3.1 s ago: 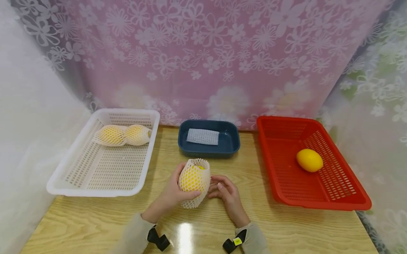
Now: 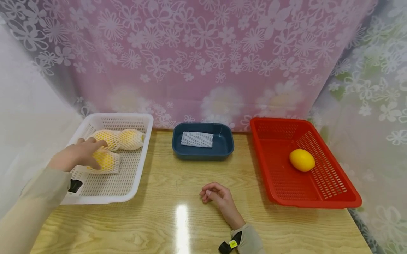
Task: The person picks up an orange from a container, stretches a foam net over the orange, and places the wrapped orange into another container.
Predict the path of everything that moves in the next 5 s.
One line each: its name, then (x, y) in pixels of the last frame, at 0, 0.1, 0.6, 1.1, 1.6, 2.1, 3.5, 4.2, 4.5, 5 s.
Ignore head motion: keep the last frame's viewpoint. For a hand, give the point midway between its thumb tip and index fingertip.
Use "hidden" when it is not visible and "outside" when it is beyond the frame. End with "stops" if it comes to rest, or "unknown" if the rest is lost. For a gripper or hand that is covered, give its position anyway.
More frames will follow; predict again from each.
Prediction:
orange wrapped in white foam net: (103, 162) (95, 182) stops
orange: (302, 160) (302, 160) (302, 160) (302, 160) (302, 160) (302, 160) (296, 154) (276, 148) (258, 164) (230, 189)
left hand: (111, 155) (118, 151) (169, 162) (207, 190) (218, 199) (219, 204) (219, 206) (219, 198) (218, 195) (216, 194)
right hand: (209, 189) (209, 189) (211, 188) (229, 180) (276, 154) (306, 142) (292, 151) (271, 147) (253, 162) (227, 187)

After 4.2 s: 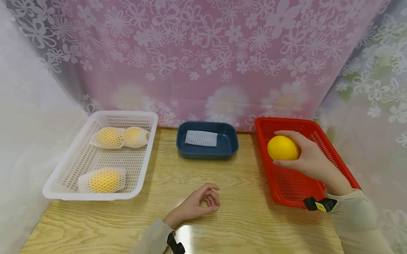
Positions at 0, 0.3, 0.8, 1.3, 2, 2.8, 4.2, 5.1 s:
orange: (283, 149) (264, 164) (235, 190) (218, 200) (214, 201) (213, 198) (210, 198) (208, 198)
right hand: (277, 148) (259, 163) (231, 187) (218, 190) (222, 187) (221, 196) (222, 193) (226, 155)

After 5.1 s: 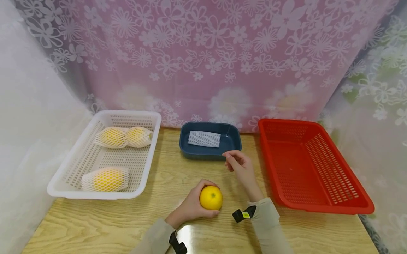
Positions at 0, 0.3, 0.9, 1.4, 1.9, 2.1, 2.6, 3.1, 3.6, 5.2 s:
white foam net: (204, 139) (204, 139) (204, 139) (203, 142) (204, 147) (205, 148) (205, 142) (212, 135) (209, 137) (207, 193)
left hand: (221, 198) (222, 197) (222, 198) (222, 198) (221, 198) (222, 198) (223, 198) (224, 197) (223, 197) (219, 185)
right hand: (228, 155) (224, 140) (216, 139) (214, 144) (218, 149) (219, 150) (220, 142) (226, 137) (224, 144) (221, 188)

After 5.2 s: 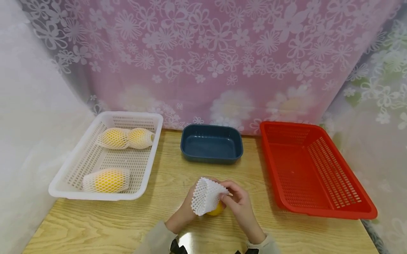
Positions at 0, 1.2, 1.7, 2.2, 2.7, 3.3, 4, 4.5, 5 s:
white foam net: (208, 195) (231, 225) (232, 222) (226, 218) (219, 222) (224, 220) (223, 218) (219, 198) (217, 196)
left hand: (220, 188) (222, 195) (219, 195) (223, 194) (210, 201) (216, 199) (218, 206) (218, 182) (213, 183)
right hand: (222, 190) (223, 189) (225, 192) (239, 184) (225, 192) (234, 193) (230, 187) (235, 183) (231, 183)

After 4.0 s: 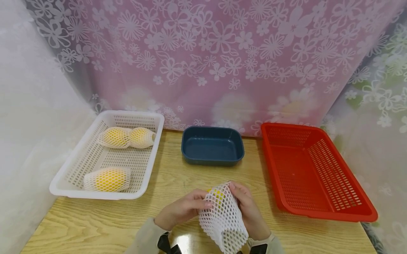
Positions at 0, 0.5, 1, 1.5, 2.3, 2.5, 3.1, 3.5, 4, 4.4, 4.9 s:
white foam net: (223, 219) (220, 198) (218, 197) (214, 198) (212, 202) (212, 202) (213, 202) (215, 203) (215, 202) (215, 202) (209, 196)
left hand: (219, 206) (219, 183) (214, 184) (210, 186) (207, 192) (206, 193) (207, 181) (225, 192) (227, 201) (225, 201) (216, 193)

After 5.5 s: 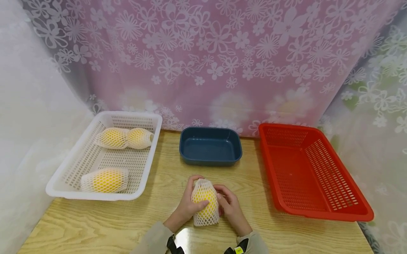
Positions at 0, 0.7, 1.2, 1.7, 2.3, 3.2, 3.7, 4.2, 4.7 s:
orange: (205, 201) (206, 197) (206, 193) (206, 195) (207, 194) (205, 194) (202, 193) (203, 194) (200, 191)
white foam net: (205, 202) (206, 198) (206, 194) (206, 196) (207, 196) (205, 196) (202, 195) (203, 196) (201, 191)

